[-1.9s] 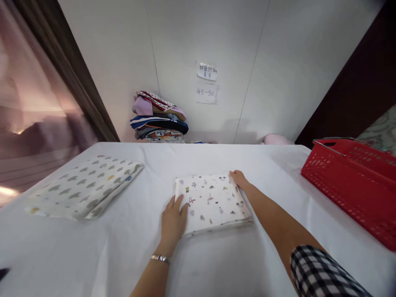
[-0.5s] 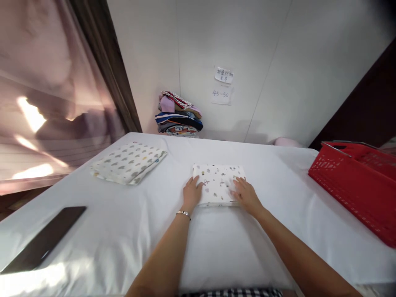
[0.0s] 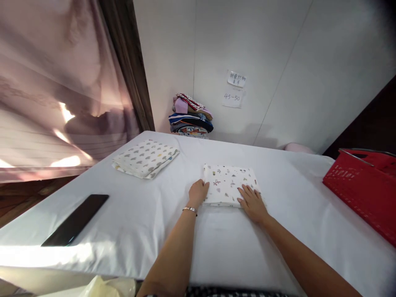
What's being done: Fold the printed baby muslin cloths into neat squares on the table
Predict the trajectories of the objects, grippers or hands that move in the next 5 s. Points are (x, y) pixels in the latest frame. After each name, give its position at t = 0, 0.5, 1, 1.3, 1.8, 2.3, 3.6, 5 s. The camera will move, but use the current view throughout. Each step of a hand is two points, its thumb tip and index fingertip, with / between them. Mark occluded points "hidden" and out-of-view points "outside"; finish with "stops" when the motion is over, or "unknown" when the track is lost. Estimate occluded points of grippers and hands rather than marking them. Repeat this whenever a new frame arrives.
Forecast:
left hand: (207, 183)/(205, 187) (222, 187)/(220, 179) (230, 197)/(228, 189) (247, 198)/(245, 191) (251, 202)/(247, 191) (253, 194)/(247, 190) (251, 172)/(246, 172) (252, 168)/(250, 166)
right hand: (240, 199)/(238, 189) (239, 198)/(237, 188) (268, 199)/(263, 197) (259, 188)/(260, 192) (256, 188)/(258, 190) (255, 185)/(257, 190) (253, 181)/(252, 180) (254, 180)/(251, 181)

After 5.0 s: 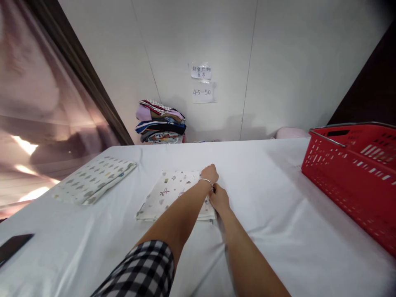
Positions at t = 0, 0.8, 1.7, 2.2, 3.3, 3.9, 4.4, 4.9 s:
white muslin cloth with small mixed prints: (178, 192) (178, 192) (187, 200) (185, 199) (186, 207) (178, 222) (179, 229) (175, 239)
left hand: (213, 172)/(213, 170) (207, 186)/(210, 184) (154, 228)/(159, 216) (140, 220)/(142, 219) (150, 223)/(147, 224) (132, 217)/(137, 217) (144, 230)/(148, 228) (141, 239)/(148, 232)
right hand: (210, 188)/(209, 190) (212, 188)/(212, 192) (202, 199)/(203, 203) (190, 220)/(189, 216) (208, 195)/(213, 181) (208, 209)/(211, 196) (198, 217)/(203, 211) (197, 220)/(204, 214)

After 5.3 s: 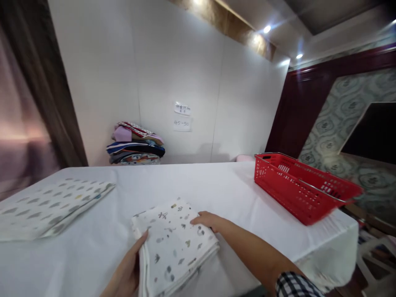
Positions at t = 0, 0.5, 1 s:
white muslin cloth with small mixed prints: (175, 243) (174, 239) (174, 220)
right hand: (191, 224)/(193, 219) (194, 225)/(193, 220) (186, 227)/(185, 216)

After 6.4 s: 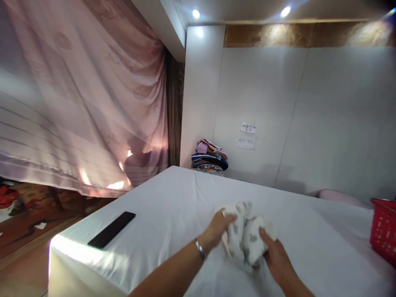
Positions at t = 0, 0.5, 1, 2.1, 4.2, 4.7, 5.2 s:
cream muslin cloth with gray mushroom print: (246, 233) (247, 243) (240, 243) (239, 243) (251, 190) (254, 226) (253, 224)
left hand: (236, 216)/(237, 213) (190, 236)/(187, 235) (202, 221)/(197, 215) (193, 228)/(195, 216) (205, 165)/(202, 167) (232, 270)/(229, 269) outside/(255, 290)
right hand: (263, 228)/(257, 223) (327, 278)/(326, 270) (294, 252)/(293, 240) (287, 237)/(284, 231) (310, 235)/(303, 227) outside/(249, 293) (261, 284)/outside

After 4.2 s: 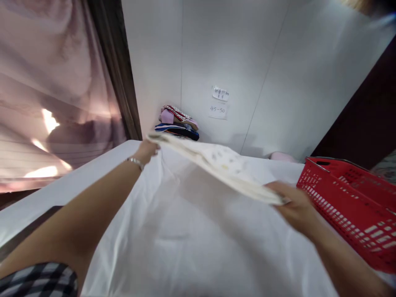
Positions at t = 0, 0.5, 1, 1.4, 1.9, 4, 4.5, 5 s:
cream muslin cloth with gray mushroom print: (215, 165) (218, 195) (217, 194) (219, 194) (222, 196) (230, 240) (230, 179) (230, 137)
left hand: (163, 140)/(161, 142) (195, 239)/(194, 236) (218, 254)/(216, 245) (214, 260)/(215, 254) (217, 247)/(220, 246) (107, 192)/(116, 178) unknown
right hand: (264, 201)/(259, 194) (216, 255)/(211, 249) (221, 240)/(222, 248) (226, 230)/(225, 236) (226, 250)/(220, 244) unknown

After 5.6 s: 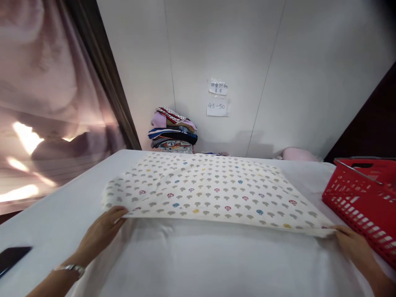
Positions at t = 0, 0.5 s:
cream muslin cloth with gray mushroom print: (210, 190) (207, 202)
left hand: (125, 220)/(130, 216) (121, 246)/(124, 238)
right hand: (334, 232)/(326, 232) (332, 251)/(320, 243)

